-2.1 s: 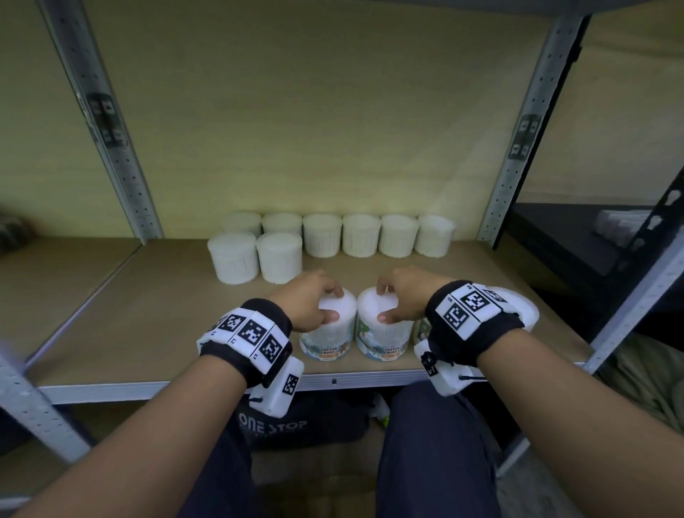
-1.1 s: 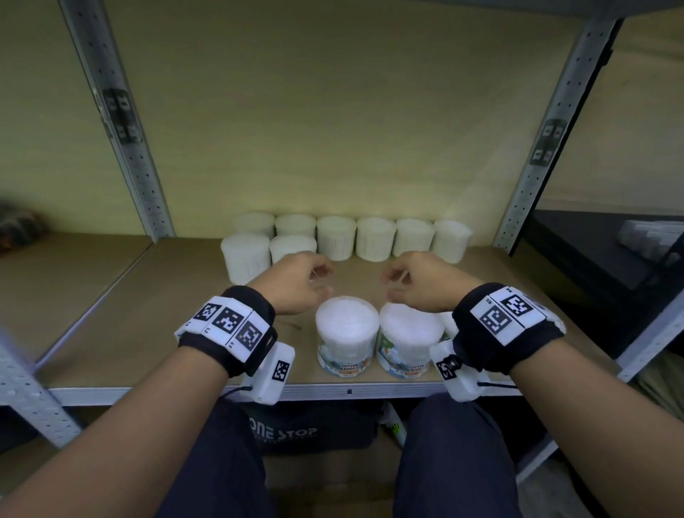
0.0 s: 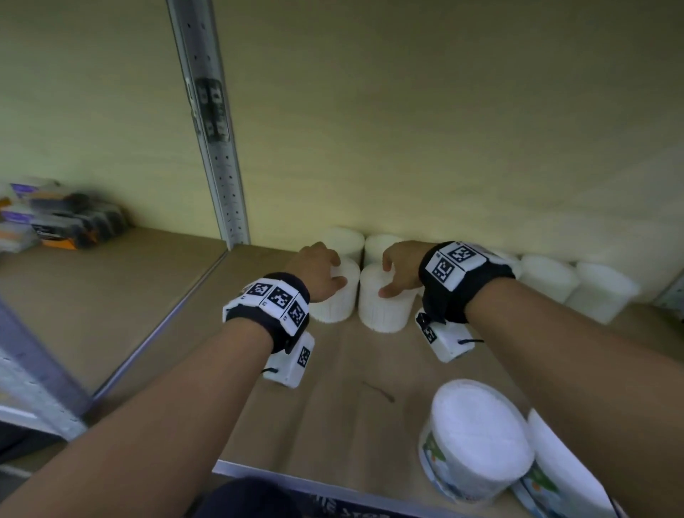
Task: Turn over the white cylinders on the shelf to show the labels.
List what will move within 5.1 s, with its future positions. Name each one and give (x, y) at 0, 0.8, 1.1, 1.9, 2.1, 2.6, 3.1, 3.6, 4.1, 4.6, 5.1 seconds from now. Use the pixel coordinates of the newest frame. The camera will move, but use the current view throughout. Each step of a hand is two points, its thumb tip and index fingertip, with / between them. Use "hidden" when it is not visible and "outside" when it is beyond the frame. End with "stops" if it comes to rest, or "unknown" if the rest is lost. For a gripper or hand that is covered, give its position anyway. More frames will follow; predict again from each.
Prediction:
left hand: (345, 277)/(336, 259) (345, 279)/(337, 261) (345, 279)/(338, 261) (345, 280)/(338, 263) (345, 279)/(337, 263) (345, 280)/(337, 263) (345, 280)/(337, 263) (345, 279)/(338, 262) (345, 280)/(338, 263) (342, 281)/(341, 263) (334, 268)/(335, 254)
right hand: (374, 288)/(391, 264) (403, 290)/(376, 269) (380, 290)/(391, 264) (378, 284)/(388, 263) (375, 290)/(390, 267) (397, 294)/(377, 267) (374, 290)/(392, 269) (375, 286)/(388, 264) (380, 293)/(389, 268) (377, 291)/(390, 268) (386, 294)/(388, 265)

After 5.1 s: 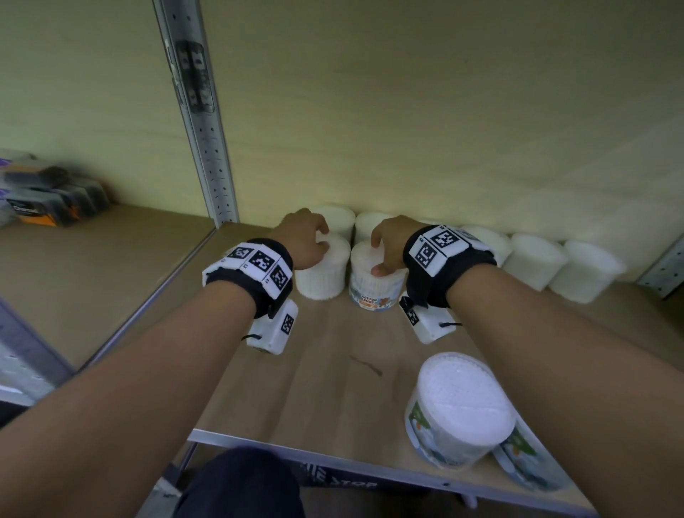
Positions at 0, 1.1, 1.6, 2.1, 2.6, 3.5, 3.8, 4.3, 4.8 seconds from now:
white cylindrical tub with label: (322, 269) (325, 271) (325, 271) (326, 271) (324, 272) (324, 275) (311, 299) (283, 357) (287, 392)
white cylindrical tub with label: (376, 278) (374, 277) (374, 277) (374, 277) (372, 278) (373, 280) (366, 303) (356, 356) (366, 402)
left hand: (323, 244)/(325, 230) (336, 251)/(317, 234) (318, 253)/(334, 234) (336, 253)/(324, 233) (330, 238)/(324, 223) (327, 259)/(331, 241) (317, 284)/(324, 263) (293, 336)/(304, 309) (295, 372)/(312, 342)
right hand: (375, 270)/(378, 242) (364, 272)/(382, 237) (352, 273)/(378, 248) (359, 267)/(386, 239) (368, 267)/(386, 245) (360, 280)/(380, 243) (352, 303)/(368, 271) (353, 357)/(361, 312) (362, 409)/(367, 352)

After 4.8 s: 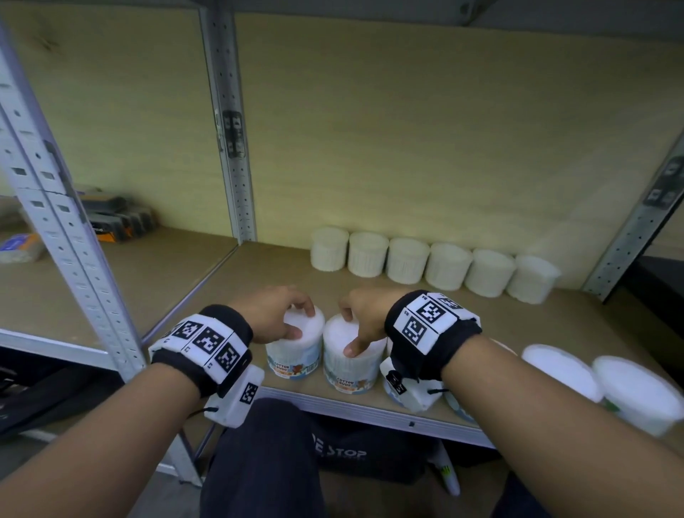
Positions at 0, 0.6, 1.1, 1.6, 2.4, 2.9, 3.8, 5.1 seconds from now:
left hand: (301, 331)/(313, 313) (335, 296)/(340, 280) (479, 256)/(474, 243) (507, 259)/(495, 247) (506, 263)/(493, 252) stops
right hand: (347, 353)/(353, 321) (383, 307)/(388, 297) (520, 275)/(522, 271) (541, 261)/(550, 258) (553, 269)/(537, 260) (529, 267)/(543, 256) (544, 273)/(532, 257) (523, 263)/(544, 261)

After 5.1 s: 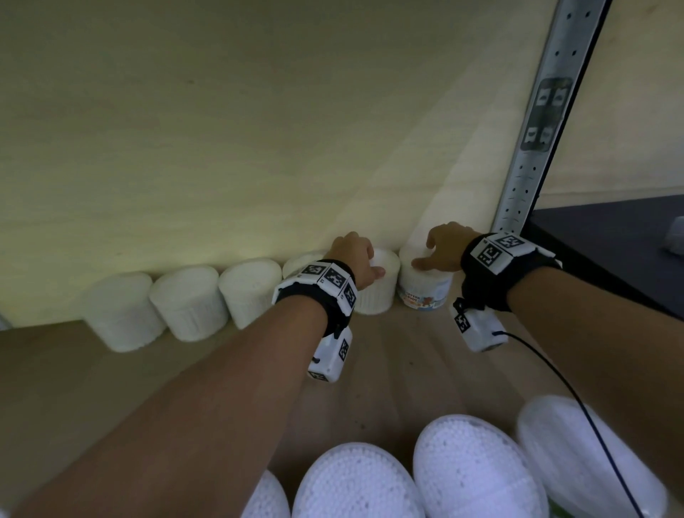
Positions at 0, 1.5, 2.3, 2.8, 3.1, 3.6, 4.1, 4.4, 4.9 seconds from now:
white cylindrical tub with label: (375, 283) (373, 286) (378, 286) (376, 284) (378, 283) (379, 284) (381, 295) (393, 331) (417, 374)
white cylindrical tub with label: (424, 281) (425, 282) (422, 281) (421, 281) (418, 281) (419, 281) (424, 290) (445, 325) (479, 367)
left hand: (384, 267)/(368, 254) (369, 271)/(379, 257) (388, 269)/(367, 256) (382, 261)/(371, 251) (388, 268)/(368, 253) (390, 263)/(371, 245) (393, 280)/(373, 274) (396, 310)/(384, 295) (409, 377)/(390, 348)
right hand: (407, 260)/(432, 246) (413, 263)/(428, 251) (411, 266)/(429, 253) (409, 273)/(431, 259) (409, 268)/(430, 261) (406, 268)/(427, 254) (403, 279)/(432, 260) (430, 315)/(453, 285) (464, 375)/(489, 326)

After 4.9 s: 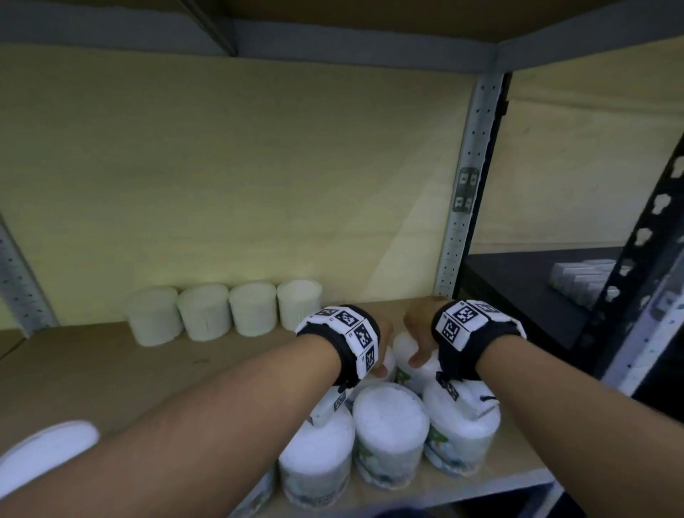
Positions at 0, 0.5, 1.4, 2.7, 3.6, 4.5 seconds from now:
white cylindrical tub with label: (374, 374) (358, 373) stops
white cylindrical tub with label: (299, 302) (299, 302) (283, 298) stops
left hand: (367, 376)/(355, 354) (351, 338)/(337, 335) (256, 299)/(258, 287) stops
right hand: (402, 367)/(425, 336) (392, 326)/(396, 316) (293, 296)/(300, 282) (285, 293)/(303, 283) (285, 294)/(301, 276) (306, 296)/(293, 282)

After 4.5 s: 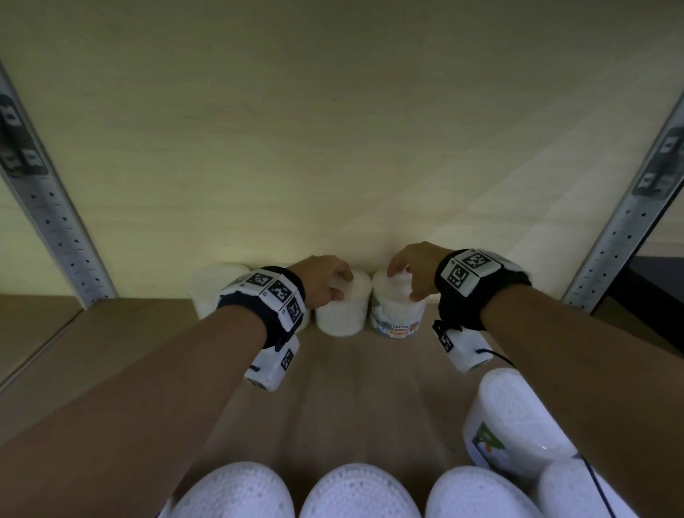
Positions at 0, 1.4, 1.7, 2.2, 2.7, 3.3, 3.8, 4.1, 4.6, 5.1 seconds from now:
white cylindrical tub with label: (343, 305) (346, 306) (343, 306) (346, 305) (343, 306) (343, 306) (344, 337) (345, 377) (350, 411) (345, 408)
white cylindrical tub with label: (397, 305) (398, 306) (398, 305) (398, 305) (398, 306) (398, 306) (401, 336) (414, 372) (431, 414) (436, 414)
left hand: (342, 294)/(348, 277) (363, 289)/(347, 270) (345, 293)/(359, 277) (364, 288)/(342, 270) (335, 291)/(359, 276) (354, 291)/(348, 271) (364, 327)/(347, 305) (366, 366)/(355, 340) (371, 432)/(365, 396) (363, 429)/(357, 384)
right hand: (412, 295)/(390, 272) (411, 295)/(393, 274) (411, 295)/(393, 274) (411, 293)/(393, 273) (411, 293)/(393, 274) (410, 297)/(394, 275) (415, 314)/(402, 297) (430, 347)/(421, 334) (461, 435)/(430, 393) (445, 435)/(422, 385)

